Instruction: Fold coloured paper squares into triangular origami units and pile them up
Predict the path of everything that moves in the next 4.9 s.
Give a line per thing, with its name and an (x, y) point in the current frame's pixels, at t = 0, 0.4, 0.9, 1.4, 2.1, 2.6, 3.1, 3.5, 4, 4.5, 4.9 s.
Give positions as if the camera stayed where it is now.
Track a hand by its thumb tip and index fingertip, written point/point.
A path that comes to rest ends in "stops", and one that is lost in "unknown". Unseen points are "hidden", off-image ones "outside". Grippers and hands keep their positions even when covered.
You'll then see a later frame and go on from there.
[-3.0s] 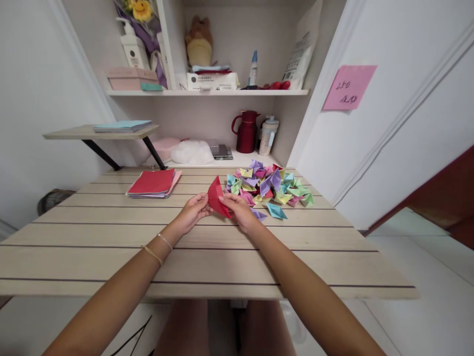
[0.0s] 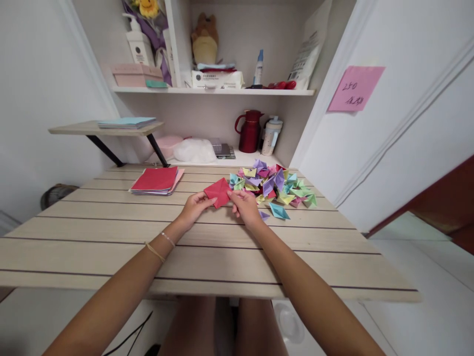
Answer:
red paper origami boat: (218, 193) (219, 193) (215, 208) (217, 203) (218, 202) (220, 210) (214, 206) (212, 203) (217, 202) (219, 210) (225, 212)
left hand: (216, 201)/(216, 197) (217, 202)/(217, 198) (217, 205)/(218, 197) (214, 199)/(216, 199) (213, 199)/(216, 199) (217, 204)/(221, 204) (213, 198)/(211, 192) (213, 196)/(206, 194) (216, 199)/(216, 200) (217, 201)/(216, 202) (222, 211)/(221, 210)
right hand: (228, 193)/(228, 198) (226, 194)/(229, 198) (221, 203)/(222, 200) (225, 199)/(223, 193) (224, 204)/(221, 197) (225, 205)/(216, 202) (218, 210)/(214, 204) (218, 208)/(216, 202) (222, 199)/(221, 200) (222, 201)/(222, 198) (221, 203)/(222, 194)

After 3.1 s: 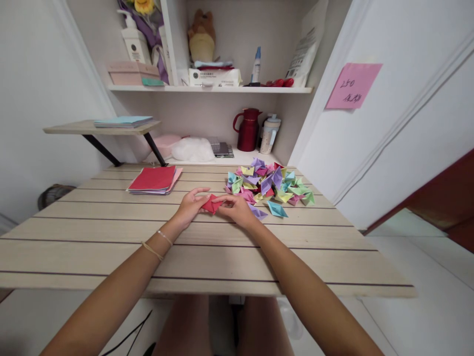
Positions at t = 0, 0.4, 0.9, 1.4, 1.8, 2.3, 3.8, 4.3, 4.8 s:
red paper origami boat: (212, 205) (211, 202) (215, 201) (218, 208) (223, 211) (218, 192) (215, 203) stops
left hand: (211, 197)/(210, 191) (211, 195)/(205, 193) (214, 198)/(214, 199) (215, 200)/(214, 201) (220, 210)/(220, 209) (216, 204)/(215, 199) (214, 199)/(212, 196) (214, 201)/(215, 198) (217, 204)/(223, 203)
right hand: (217, 209)/(212, 202) (217, 207)/(214, 201) (220, 198)/(219, 199) (220, 200)/(220, 197) (219, 202)/(220, 193) (221, 196)/(222, 200) (219, 204)/(217, 199) (222, 205)/(217, 196) (224, 205)/(219, 201)

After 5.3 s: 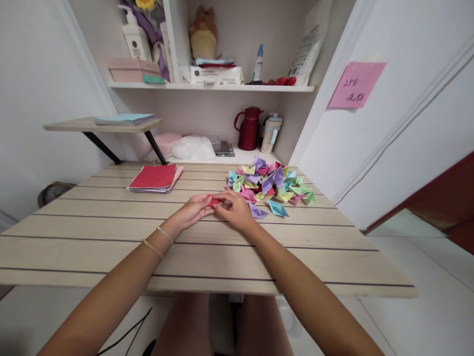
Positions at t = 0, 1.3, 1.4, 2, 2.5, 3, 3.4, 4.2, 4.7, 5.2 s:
red paper origami boat: (216, 202) (218, 203) (219, 203) (217, 205) (216, 205) (216, 199) (216, 198) (211, 192) (216, 180) (275, 165)
left hand: (214, 201)/(218, 199) (218, 205)/(221, 203) (218, 205)/(221, 204) (215, 205)/(220, 201) (215, 208)/(220, 205) (212, 194)/(212, 191) (217, 202)/(216, 198) (208, 192)/(208, 193) (206, 190)/(206, 190) (169, 188)/(163, 179)
right hand: (215, 209)/(210, 200) (223, 204)/(220, 203) (223, 204)/(221, 203) (222, 205)/(221, 206) (221, 206)/(220, 207) (223, 200)/(221, 200) (222, 200)/(220, 201) (221, 199)/(220, 195) (230, 190)/(228, 190) (286, 174)/(284, 174)

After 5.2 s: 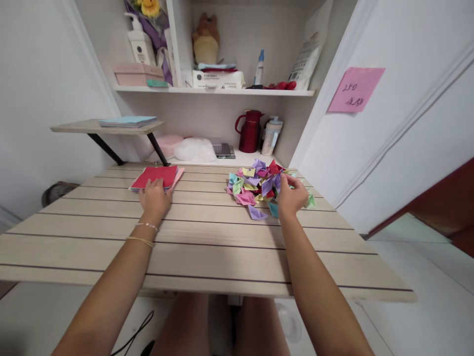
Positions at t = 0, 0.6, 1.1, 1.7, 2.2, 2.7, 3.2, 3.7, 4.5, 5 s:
red paper square: (156, 176) (155, 176) (156, 178) (156, 177) (176, 178) (146, 177) (166, 178) (153, 178) (220, 196) (217, 191)
left hand: (171, 189)/(164, 181) (166, 185)/(163, 186) (172, 186)/(168, 184) (170, 184)/(167, 184) (185, 183)/(184, 184) (156, 178)/(154, 180) (177, 183)/(173, 185) (166, 182)/(159, 186) (217, 211)/(215, 209) (208, 200)/(202, 179)
right hand: (286, 176)/(284, 177) (272, 175)/(270, 175) (237, 189)/(236, 189) (231, 194)/(229, 196) (219, 209)/(220, 189) (216, 214)/(215, 193) (214, 216)/(212, 196) (214, 217)/(212, 197) (218, 207)/(217, 193) (232, 197)/(229, 187)

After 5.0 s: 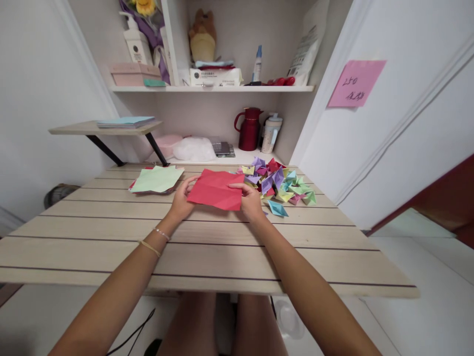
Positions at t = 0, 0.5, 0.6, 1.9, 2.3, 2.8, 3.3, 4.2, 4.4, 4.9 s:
red paper square: (216, 190) (213, 190) (214, 189) (210, 196) (209, 190) (216, 186) (219, 202) (215, 190) (215, 190) (219, 193)
left hand: (207, 199)/(202, 178) (207, 192)/(202, 185) (206, 191)/(197, 184) (204, 191)/(208, 190) (216, 206)/(214, 199) (209, 192)/(207, 191) (209, 194)/(210, 192) (211, 196)/(205, 183) (212, 197)/(208, 187) (210, 195)/(210, 194)
right hand: (232, 196)/(229, 186) (228, 192)/(225, 187) (229, 192)/(229, 182) (224, 210)/(211, 194) (222, 196)/(222, 196) (217, 204)/(218, 205) (217, 210)/(217, 187) (226, 193)/(224, 192) (224, 194)/(220, 196) (221, 197)/(222, 197)

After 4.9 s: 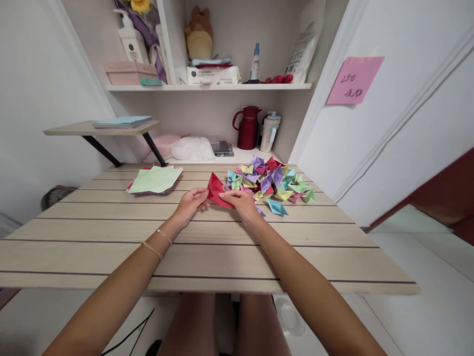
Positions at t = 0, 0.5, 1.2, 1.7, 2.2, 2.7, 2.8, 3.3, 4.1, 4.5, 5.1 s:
red paper square: (218, 193) (218, 193) (219, 198) (221, 203) (213, 209) (217, 199) (219, 199) (220, 195) (218, 210) (213, 186) (215, 189)
left hand: (209, 194)/(209, 193) (210, 195)/(211, 196) (211, 197)/(214, 198) (212, 196)/(216, 201) (211, 199)/(209, 193) (212, 201)/(213, 195) (214, 205)/(214, 195) (213, 199)/(214, 195) (215, 202)/(214, 196) (209, 195)/(206, 191) (210, 195)/(211, 194)
right hand: (220, 196)/(221, 197) (224, 193)/(223, 196) (224, 193)/(220, 197) (223, 203)/(217, 199) (220, 209)/(213, 200) (223, 196)/(221, 195) (225, 193)/(223, 198) (228, 190)/(228, 186) (222, 199)/(221, 191) (217, 203)/(220, 198) (221, 195)/(223, 196)

